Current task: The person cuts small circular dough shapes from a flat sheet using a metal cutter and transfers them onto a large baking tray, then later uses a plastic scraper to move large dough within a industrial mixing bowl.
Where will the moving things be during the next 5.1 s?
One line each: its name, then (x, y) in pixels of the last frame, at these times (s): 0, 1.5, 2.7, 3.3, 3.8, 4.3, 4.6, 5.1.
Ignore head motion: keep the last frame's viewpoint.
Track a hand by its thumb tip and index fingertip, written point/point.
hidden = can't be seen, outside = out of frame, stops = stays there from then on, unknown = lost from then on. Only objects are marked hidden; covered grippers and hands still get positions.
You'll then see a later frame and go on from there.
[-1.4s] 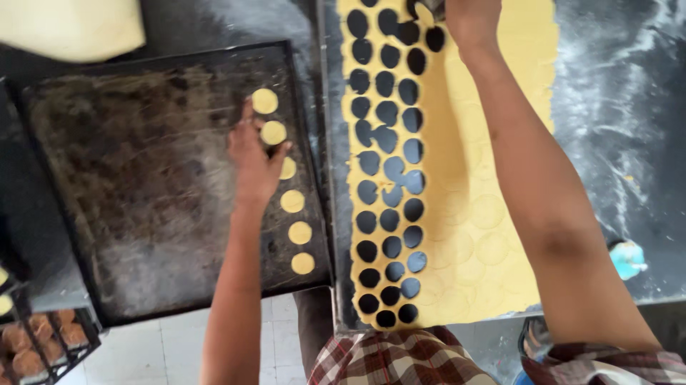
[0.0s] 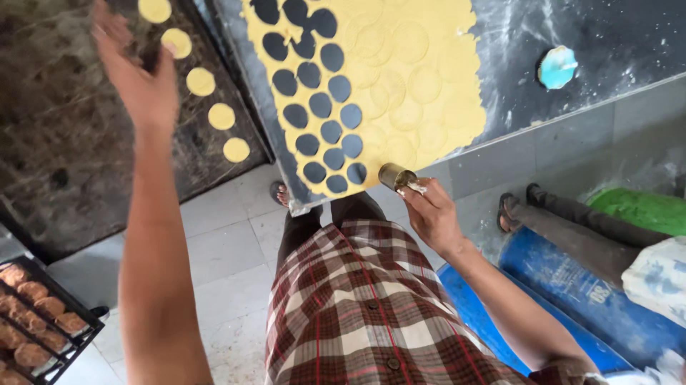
round metal cutter: (396, 178) (381, 138) (378, 113) (160, 68) (366, 83) (179, 61) (222, 27) (357, 48)
yellow dough disc: hidden hidden hidden hidden hidden (154, 69) (155, 56) (140, 55)
left hand: (163, 54)/(99, 19) (210, 153)/(196, 140) (188, 131)/(171, 115) (170, 104)/(148, 84) (177, 93)/(163, 78) (146, 84)/(126, 70) (178, 70)/(157, 52) (157, 73)/(115, 46)
right hand: (405, 196)/(401, 188) (383, 152)/(377, 143) (383, 120)/(379, 117) (163, 64)/(169, 63) (378, 102)/(373, 92) (189, 52)/(200, 56) (244, 28)/(244, 28) (364, 68)/(358, 58)

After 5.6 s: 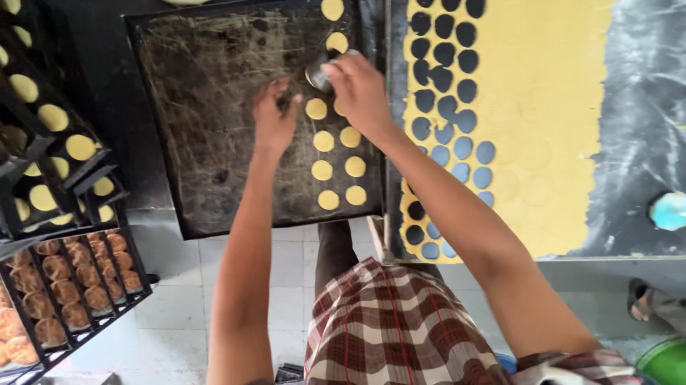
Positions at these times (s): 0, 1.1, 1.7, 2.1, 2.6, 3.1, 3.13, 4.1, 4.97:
round metal cutter: (320, 75) (377, 84) (494, 110) (486, 94) (326, 9) (500, 73) (496, 72) (445, 135) (355, 123)
yellow dough disc: hidden (372, 94) (310, 48) (308, 47) (314, 48) stops
left hand: (298, 100)/(287, 82) (293, 79)/(278, 57) (310, 49)/(299, 35) (288, 57)/(267, 31) (300, 35)/(286, 24) (302, 38)/(274, 14) (300, 45)/(270, 22) (317, 199)/(308, 188) (291, 184)/(280, 175)
right hand: (332, 66)/(341, 74) (395, 65)/(398, 89) (501, 127)/(502, 118) (497, 80)/(493, 86) (342, 6)/(345, 10) (507, 93)/(503, 81) (503, 90)/(499, 80) (461, 131)/(455, 138) (361, 101)/(360, 107)

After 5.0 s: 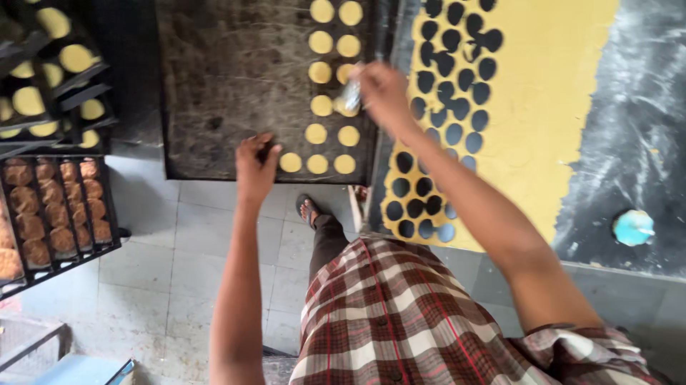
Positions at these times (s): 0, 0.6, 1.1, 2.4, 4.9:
round metal cutter: (350, 96) (526, 49) hidden (473, 14) outside
yellow dough disc: (343, 105) (289, 144) stops
yellow dough disc: hidden hidden hidden (465, 26) (294, 87)
left hand: (277, 148)/(267, 136) (292, 143)/(284, 135) (274, 147)/(261, 133) (268, 117)/(249, 93) (268, 77)/(249, 50)
right hand: (360, 75)/(359, 81) (526, 58)/(522, 64) unknown

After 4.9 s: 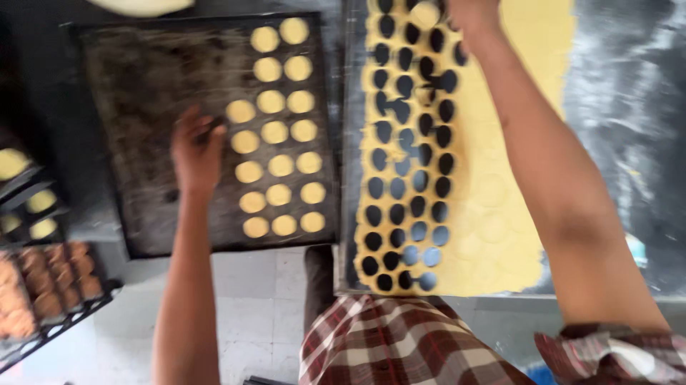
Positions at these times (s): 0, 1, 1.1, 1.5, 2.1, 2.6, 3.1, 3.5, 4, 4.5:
round metal cutter: (433, 9) (461, 294) (455, 291) (425, 263) (363, 236) (461, 250) (227, 193) (450, 249) (464, 213) (258, 139)
yellow dough disc: (424, 15) (229, 66) (248, 79) stops
yellow dough disc: hidden hidden hidden (418, 277) (235, 222) (233, 227) stops
yellow dough disc: hidden hidden hidden hidden hidden hidden (205, 218) (226, 195) stops
left hand: (223, 130)/(198, 106) (213, 69)/(197, 49) (231, 93)/(195, 66) (226, 215)/(214, 200) (244, 219)/(238, 209) (224, 215)/(205, 200) (223, 200)/(214, 188) (223, 188)/(212, 179) (212, 196)/(193, 181) (234, 170)/(220, 153)
right hand: outside (462, 318)/(465, 312) (455, 311)/(455, 303) (437, 239)/(432, 261) (374, 244)/(376, 247) (467, 254)/(466, 249) (223, 187)/(227, 184) (459, 261)/(460, 256) (477, 198)/(472, 212) (267, 133)/(270, 141)

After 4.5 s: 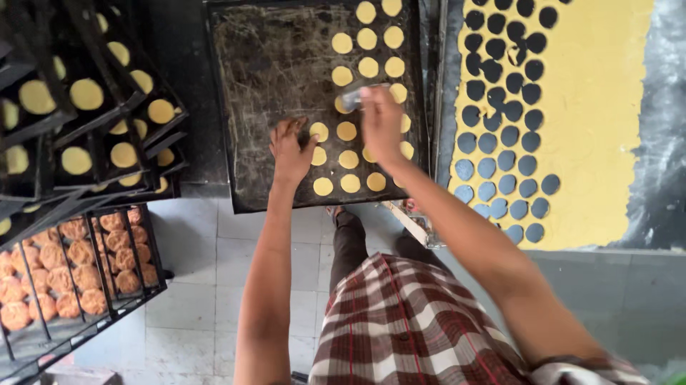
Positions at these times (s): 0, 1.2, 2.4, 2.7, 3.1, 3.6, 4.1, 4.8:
round metal cutter: (354, 98) (321, 100) (393, 100) (355, 45) (583, 110) (502, 92) (430, 27) (558, 77)
yellow dough disc: hidden hidden (390, 110) (320, 83) (314, 80) (329, 80) stops
yellow dough disc: hidden hidden hidden hidden hidden (495, 101) (348, 28) (358, 24)
left hand: (314, 140)/(303, 123) (305, 124)/(294, 111) (293, 108)/(282, 96) (316, 93)/(306, 72) (309, 85)/(305, 73) (304, 95)/(295, 79) (341, 41)/(330, 29) (311, 65)/(297, 46)
right hand: (364, 92)/(363, 101) (326, 86)/(328, 90) (405, 81)/(409, 99) (371, 36)/(373, 52) (580, 125)/(582, 120) (520, 64)/(520, 90) (445, 28)/(442, 46) (572, 56)/(567, 71)

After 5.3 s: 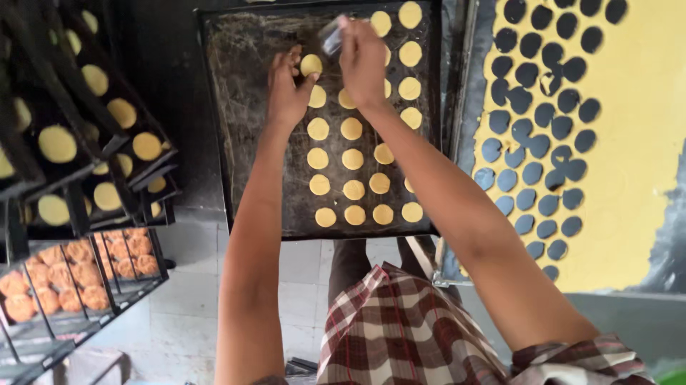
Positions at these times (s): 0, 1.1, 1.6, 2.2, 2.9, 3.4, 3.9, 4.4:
round metal cutter: (332, 38) (487, 79) (353, 9) (630, 54) (322, 195) (550, 260) (587, 269) (320, 184)
yellow dough disc: (311, 66) (325, 64) stops
yellow dough disc: hidden (473, 84) (321, 27) (321, 27) (321, 27) hidden hidden hidden
yellow dough disc: hidden hidden hidden hidden (319, 219) (301, 209) (309, 213) (309, 213)
left hand: (312, 76)/(297, 50) (312, 167)/(295, 151) (310, 61)/(294, 48) (317, 104)/(287, 77) (305, 204)/(290, 186) (296, 192)/(287, 181) (270, 210)/(251, 198) (293, 185)/(282, 174)
right hand: (337, 26)/(342, 40) (502, 46)/(496, 71) (365, 13)/(369, 27) (627, 70)/(621, 62) (332, 181)/(339, 182) (560, 270)/(562, 268) (594, 272)/(592, 269) (339, 173)/(341, 174)

